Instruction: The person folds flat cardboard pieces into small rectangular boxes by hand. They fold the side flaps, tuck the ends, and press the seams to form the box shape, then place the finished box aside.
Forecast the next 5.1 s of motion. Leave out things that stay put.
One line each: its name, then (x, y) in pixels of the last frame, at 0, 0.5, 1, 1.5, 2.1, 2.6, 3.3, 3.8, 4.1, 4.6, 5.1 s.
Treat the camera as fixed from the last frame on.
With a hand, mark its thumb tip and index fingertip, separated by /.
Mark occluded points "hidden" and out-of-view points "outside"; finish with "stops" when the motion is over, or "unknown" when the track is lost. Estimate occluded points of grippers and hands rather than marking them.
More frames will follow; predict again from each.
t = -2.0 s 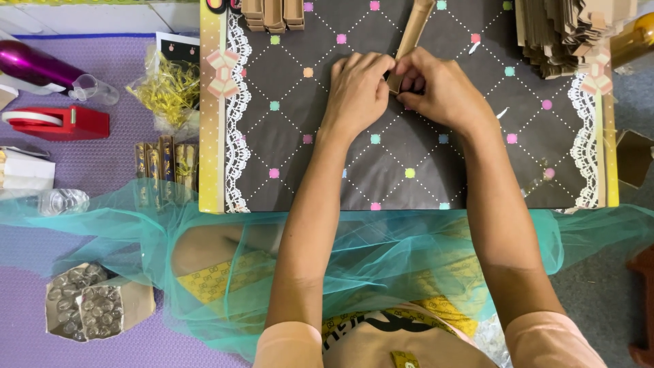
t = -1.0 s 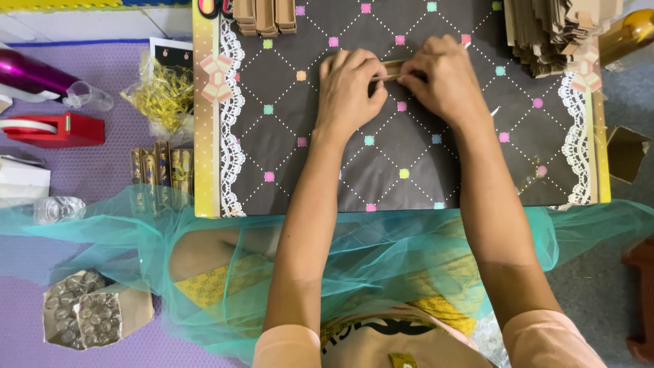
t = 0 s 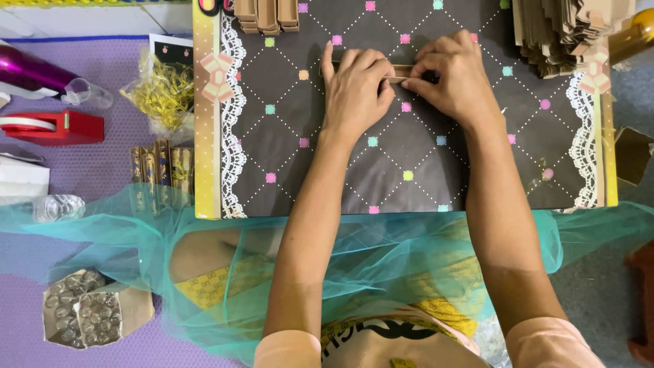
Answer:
narrow brown cardboard box: (388, 71) (377, 47) (409, 33) (402, 68) (397, 72) (377, 70) (407, 31) (403, 66) (400, 70) (397, 71) (386, 71)
left hand: (384, 82)/(387, 80) (381, 82)/(392, 78) (393, 81)/(387, 74) (386, 80)/(386, 77) (379, 81)/(384, 76) (383, 80)/(385, 80) (396, 90)/(391, 76) (383, 86)/(383, 85) stops
right hand: (404, 84)/(415, 78) (408, 91)/(403, 85) (412, 86)/(402, 71) (408, 73)/(409, 67) (409, 82)/(415, 76) (414, 95)/(410, 87) (411, 89)/(407, 76) (408, 73)/(407, 64) (411, 76)/(416, 72) (414, 80)/(419, 73) (405, 87)/(416, 79)

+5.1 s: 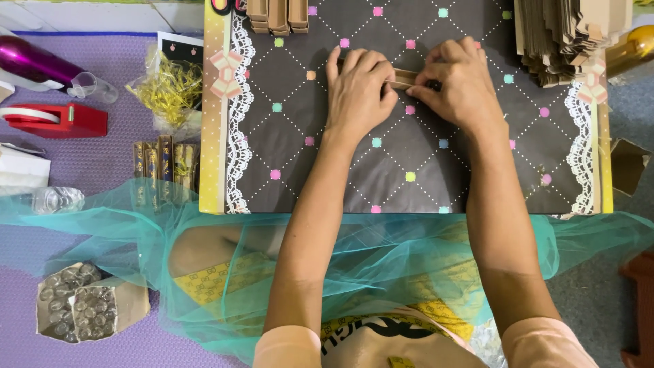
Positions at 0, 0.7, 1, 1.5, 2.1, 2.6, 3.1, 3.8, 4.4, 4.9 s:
narrow brown cardboard box: (391, 76) (385, 48) (413, 42) (404, 74) (384, 75) (370, 67) (400, 40) (410, 65) (405, 70) (324, 15)
left hand: (385, 86)/(387, 84) (390, 86)/(396, 80) (406, 93)/(397, 79) (376, 87)/(378, 83) (388, 88)/(392, 85) (381, 87)/(387, 87) (396, 81)/(390, 78) (365, 80)/(370, 78) (338, 90)/(348, 96) (309, 51)/(310, 45)
right hand: (409, 92)/(420, 84) (410, 96)/(405, 94) (419, 95)/(407, 77) (421, 81)/(426, 74) (406, 89)/(412, 84) (402, 106)/(403, 92) (407, 95)/(408, 81) (438, 69)/(435, 61) (442, 71)/(442, 66) (436, 63)/(448, 26)

